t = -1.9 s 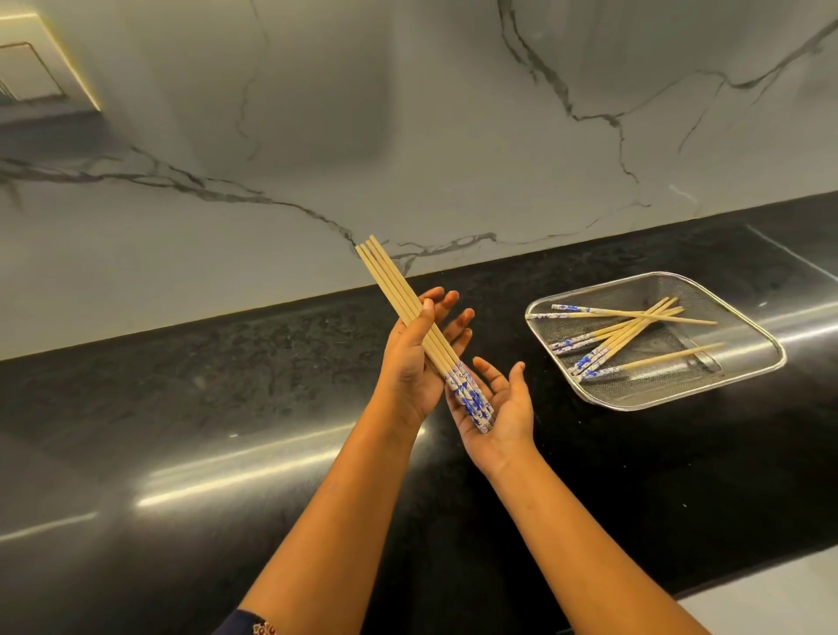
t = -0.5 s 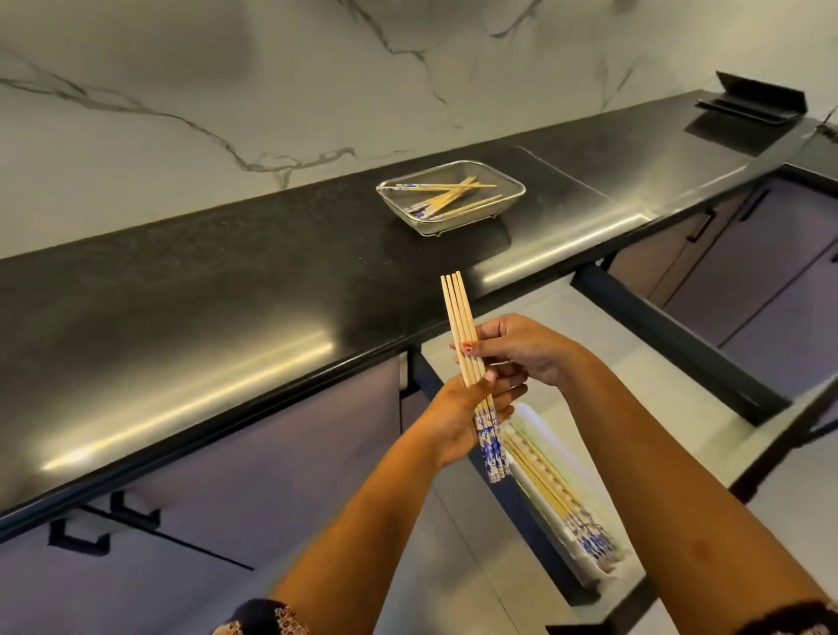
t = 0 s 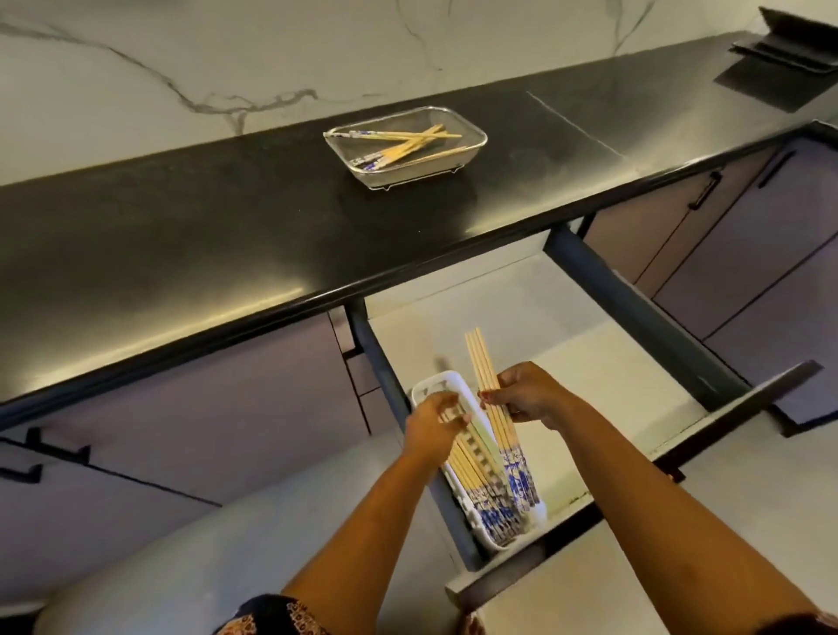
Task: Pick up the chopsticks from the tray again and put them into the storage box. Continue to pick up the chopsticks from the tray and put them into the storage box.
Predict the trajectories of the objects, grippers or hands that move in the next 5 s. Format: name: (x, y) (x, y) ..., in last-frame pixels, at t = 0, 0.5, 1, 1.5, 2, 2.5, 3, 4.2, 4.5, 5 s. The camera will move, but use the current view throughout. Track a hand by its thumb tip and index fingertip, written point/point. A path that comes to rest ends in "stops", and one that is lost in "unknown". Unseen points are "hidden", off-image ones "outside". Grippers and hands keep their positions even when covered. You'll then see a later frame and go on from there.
bunch of wooden chopsticks with blue-white ends: (501, 419) (471, 454) (467, 459) (463, 446) (468, 438) (472, 448) (478, 472) hidden hidden hidden
left hand: (469, 418)/(461, 402) (447, 444)/(445, 422) (459, 462)/(456, 434) (467, 473)/(460, 436) (468, 476)/(464, 440) (471, 484)/(468, 441) (440, 423)/(435, 395) (283, 167)/(294, 161) (303, 132)/(313, 128) (343, 148)/(354, 141)
right hand: (483, 398)/(488, 402) (456, 440)/(464, 443) (462, 427)/(463, 432) (458, 480)/(467, 427) (473, 473)/(476, 454) (480, 492)/(480, 491) (448, 436)/(452, 440) (323, 154)/(318, 151) (371, 153)/(379, 158) (372, 162)/(380, 162)

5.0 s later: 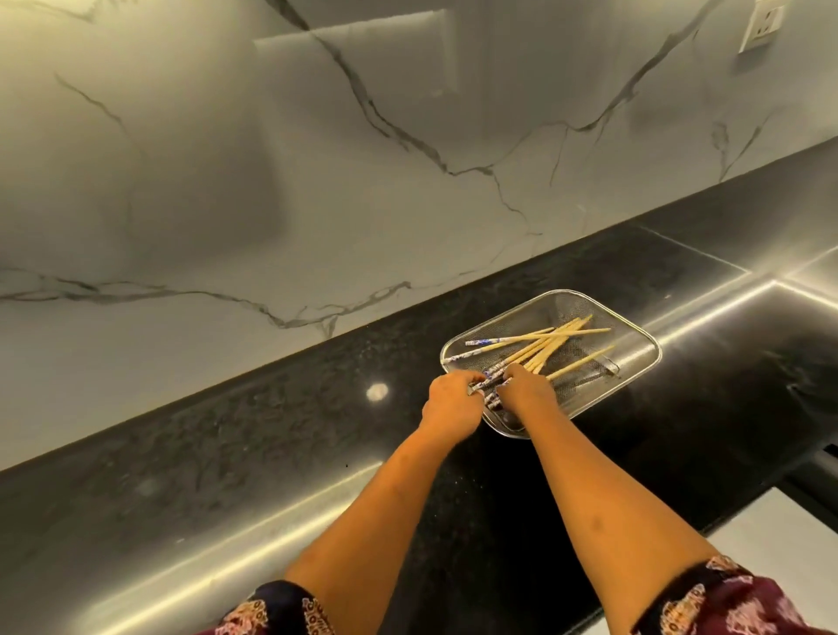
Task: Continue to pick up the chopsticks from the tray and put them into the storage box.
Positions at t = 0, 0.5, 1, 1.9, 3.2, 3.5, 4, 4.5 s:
bunch of wooden chopsticks with blue-white ends: (534, 359) (537, 367) (486, 370) (412, 359) (362, 428) (331, 540) outside outside
left hand: (477, 392)/(485, 374) (465, 384)/(476, 368) (431, 350)/(468, 374) (412, 340)/(416, 325) (407, 447)/(415, 433) (376, 570)/(390, 553) outside outside
right hand: (503, 386)/(508, 379) (508, 371)/(502, 366) (453, 371)/(450, 351) (485, 381)/(455, 389) (459, 436)/(410, 441) (433, 544)/(382, 565) outside outside

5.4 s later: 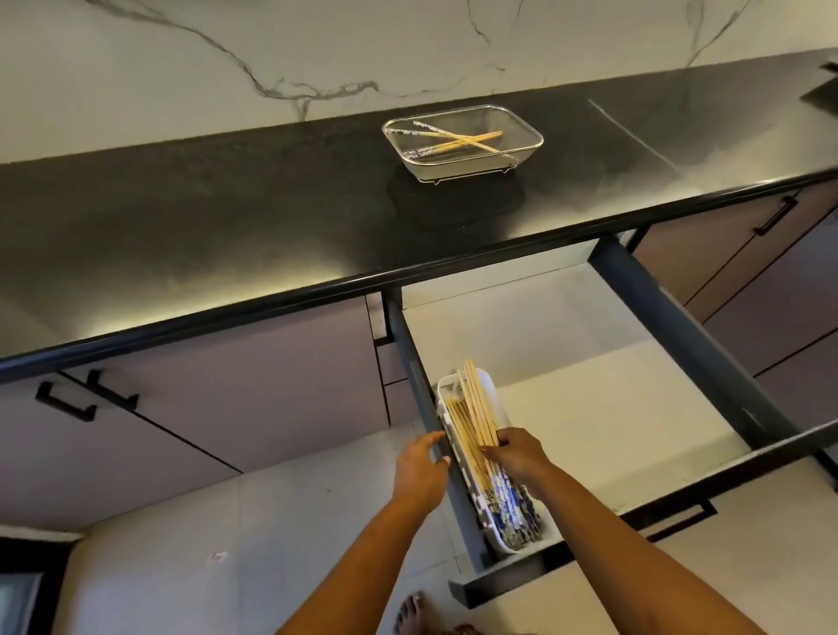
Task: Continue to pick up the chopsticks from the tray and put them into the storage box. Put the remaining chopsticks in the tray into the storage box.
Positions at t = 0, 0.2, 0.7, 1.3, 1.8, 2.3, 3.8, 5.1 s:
bunch of wooden chopsticks with blue-white ends: (491, 448) (479, 457) (488, 460) (487, 462) (485, 462) (488, 468) hidden hidden
left hand: (447, 456)/(442, 430) (444, 443)/(440, 412) (458, 441)/(446, 400) (462, 446)/(444, 397) (462, 452)/(444, 400) (453, 451)/(443, 397) (348, 162)/(358, 148) (424, 122)/(426, 124)
right hand: (481, 447)/(488, 455) (475, 459)/(473, 464) (481, 475)/(479, 468) (493, 478)/(489, 459) (496, 479)/(491, 473) (493, 454)/(482, 447) (395, 177)/(388, 172) (455, 139)/(461, 134)

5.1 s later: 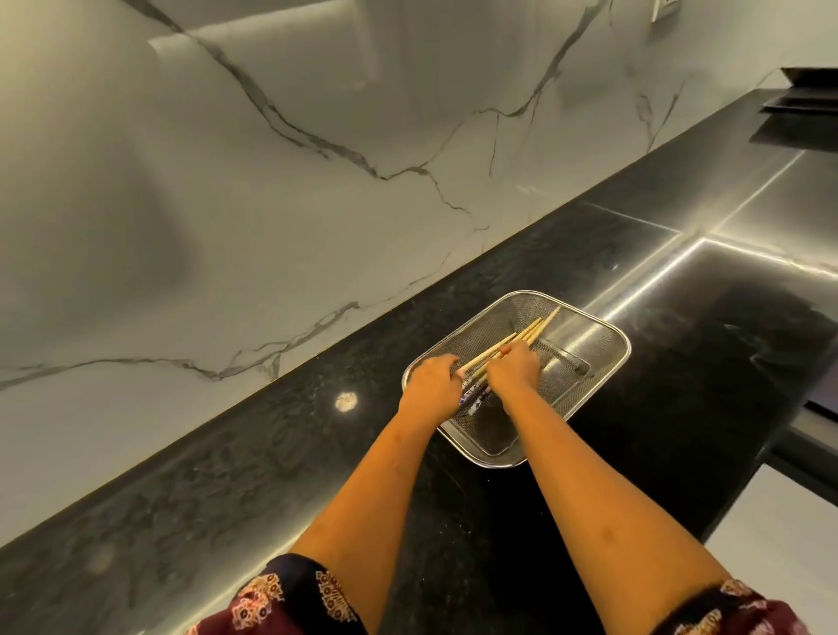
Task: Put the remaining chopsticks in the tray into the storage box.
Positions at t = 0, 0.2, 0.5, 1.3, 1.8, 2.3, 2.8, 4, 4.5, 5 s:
bunch of wooden chopsticks with blue-white ends: (505, 355) (499, 358) (490, 356) (471, 334) (414, 366) (322, 495) outside outside outside outside
left hand: (460, 368)/(456, 360) (463, 378)/(457, 382) (450, 387)/(458, 375) (446, 347)/(441, 325) (411, 335)/(427, 331) (293, 472)/(302, 457) outside outside outside outside
right hand: (500, 364)/(503, 351) (491, 366)/(504, 348) (480, 358)/(530, 340) (460, 353)/(449, 349) (403, 387)/(389, 390) (468, 488)/(404, 500) outside outside outside outside

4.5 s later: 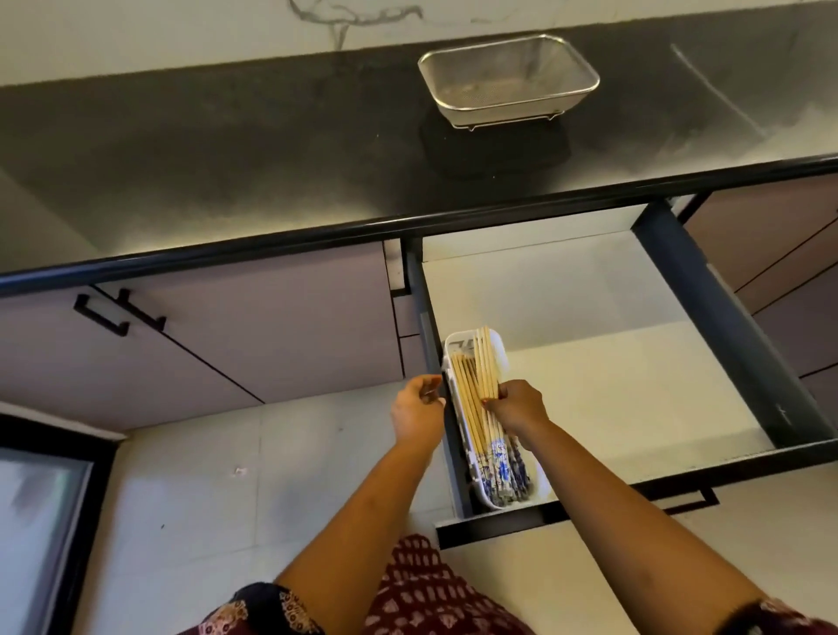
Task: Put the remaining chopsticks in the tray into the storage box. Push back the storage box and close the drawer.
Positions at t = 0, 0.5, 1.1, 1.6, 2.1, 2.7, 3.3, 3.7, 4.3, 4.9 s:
kitchen drawer with black handle: (589, 360) (589, 360) (589, 360) (589, 360) (589, 360) (589, 360) (589, 360) (589, 360) (589, 360) (548, 339)
left hand: (438, 399)/(438, 379) (444, 403)/(446, 380) (457, 413)/(457, 390) (462, 420)/(461, 393) (470, 444)/(467, 410) (483, 483)/(477, 445) (480, 484)/(473, 490) (500, 583)/(469, 530) outside/(476, 613) (516, 571)/(516, 524)
right hand: (481, 399)/(486, 409) (492, 403)/(491, 406) (478, 409)/(480, 412) (481, 424)/(482, 414) (498, 444)/(491, 437) (506, 485)/(506, 484) (505, 463)/(506, 465) (557, 569)/(557, 505) (687, 603)/(693, 548) outside/(762, 437)

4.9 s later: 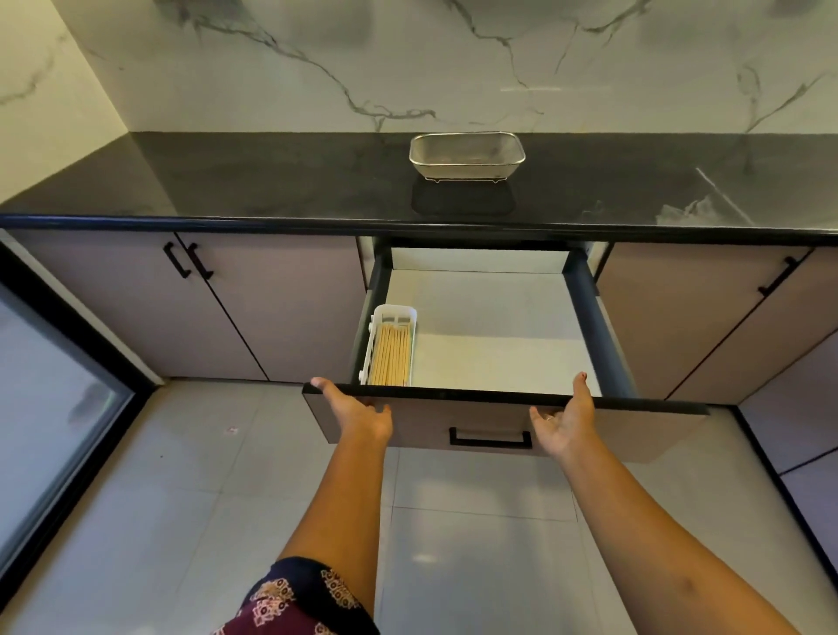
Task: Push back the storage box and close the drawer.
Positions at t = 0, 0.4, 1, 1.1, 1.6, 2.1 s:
white plastic storage box: (390, 354) (393, 344) (400, 287) (400, 293) (403, 267) hidden
kitchen drawer with black handle: (487, 354) (484, 346) (485, 301) (484, 308) (481, 296) (478, 295)
left hand: (320, 376)/(355, 392) (325, 348)/(356, 360) (343, 272)/(366, 290) (349, 273)/(375, 290) (370, 227)/(376, 263) (391, 203)/(401, 226)
right hand: (576, 369)/(557, 389) (585, 355)/(562, 376) (575, 288)/(562, 312) (577, 289)/(562, 312) (554, 249)/(541, 278) (551, 226)/(521, 236)

